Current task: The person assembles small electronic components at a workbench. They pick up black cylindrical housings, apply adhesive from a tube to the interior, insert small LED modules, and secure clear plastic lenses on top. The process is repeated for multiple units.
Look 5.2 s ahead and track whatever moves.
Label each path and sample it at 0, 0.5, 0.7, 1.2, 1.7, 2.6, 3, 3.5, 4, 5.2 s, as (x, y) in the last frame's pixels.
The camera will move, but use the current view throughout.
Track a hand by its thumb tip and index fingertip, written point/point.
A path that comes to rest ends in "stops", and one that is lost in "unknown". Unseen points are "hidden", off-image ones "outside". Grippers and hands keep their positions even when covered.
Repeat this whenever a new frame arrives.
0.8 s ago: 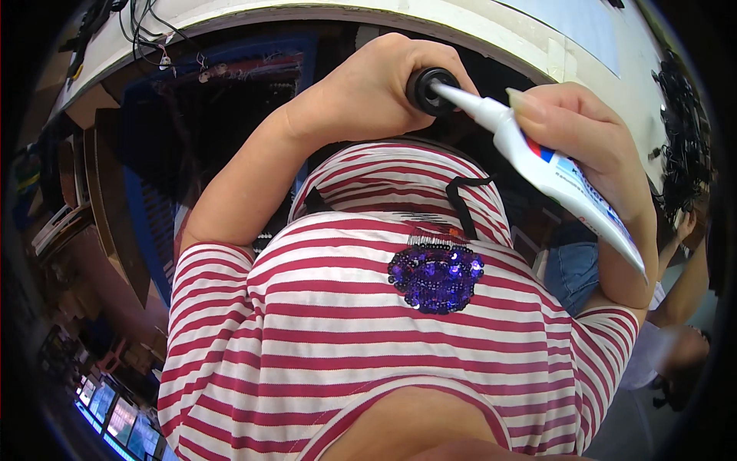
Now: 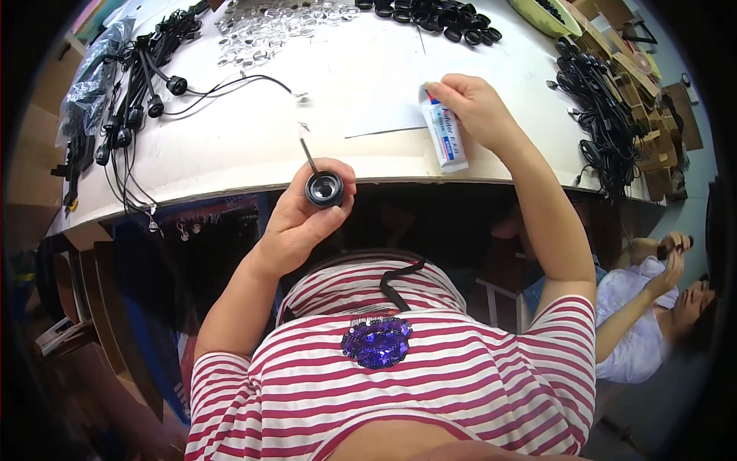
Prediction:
black cylindrical housing with wire: (325, 189) (329, 169) (323, 165) (344, 185) (326, 190) (340, 214) (347, 215) (333, 239) (327, 215) (258, 181)
left hand: (342, 216)/(349, 174) (345, 192)/(330, 124) (344, 190)/(327, 119) (360, 212)/(349, 141) (351, 220)/(345, 173) (342, 216)/(356, 212) (341, 228)/(362, 200) (329, 247)/(349, 228) (329, 241)/(336, 201) (246, 205)/(284, 169)
right hand: (434, 87)/(441, 101) (353, 242)/(346, 225) (355, 233)/(350, 235) (354, 241)/(343, 234) (362, 233)/(353, 227) (369, 229)/(362, 220) (369, 233)/(361, 222) (368, 242)/(361, 230) (365, 246)/(365, 244) (317, 50)/(325, 43)

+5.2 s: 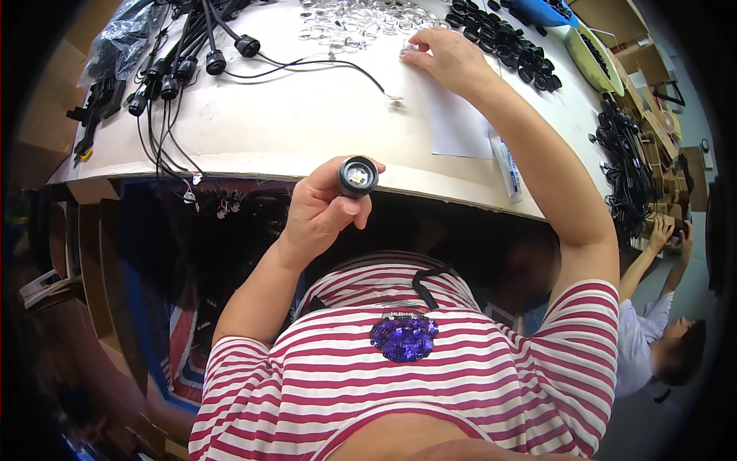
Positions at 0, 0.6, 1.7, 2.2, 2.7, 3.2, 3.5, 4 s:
black cylindrical housing with wire: (358, 176) (402, 165) (386, 167) (423, 147) (429, 164) (441, 163) (440, 169) (451, 166)
clear plastic lens: (409, 50) (423, 162) (388, 160) (434, 142) hidden hidden hidden hidden
black ring cap: hidden hidden hidden (488, 117) (458, 161) (466, 155) (463, 167) (475, 165)
left hand: (355, 202)/(377, 169) (410, 187)/(416, 176) (396, 205)/(420, 184) (414, 174)/(432, 160) (431, 191)/(434, 184) (440, 189)/(453, 175) (446, 193)/(450, 185) (454, 194)/(456, 184)
right hand: (409, 53)/(415, 47) (444, 167)/(428, 142) (527, 77)/(530, 77) (490, 139)/(483, 85) (463, 180)/(452, 139) (472, 188)/(461, 144) (473, 204)/(472, 155) (484, 203)/(497, 166)

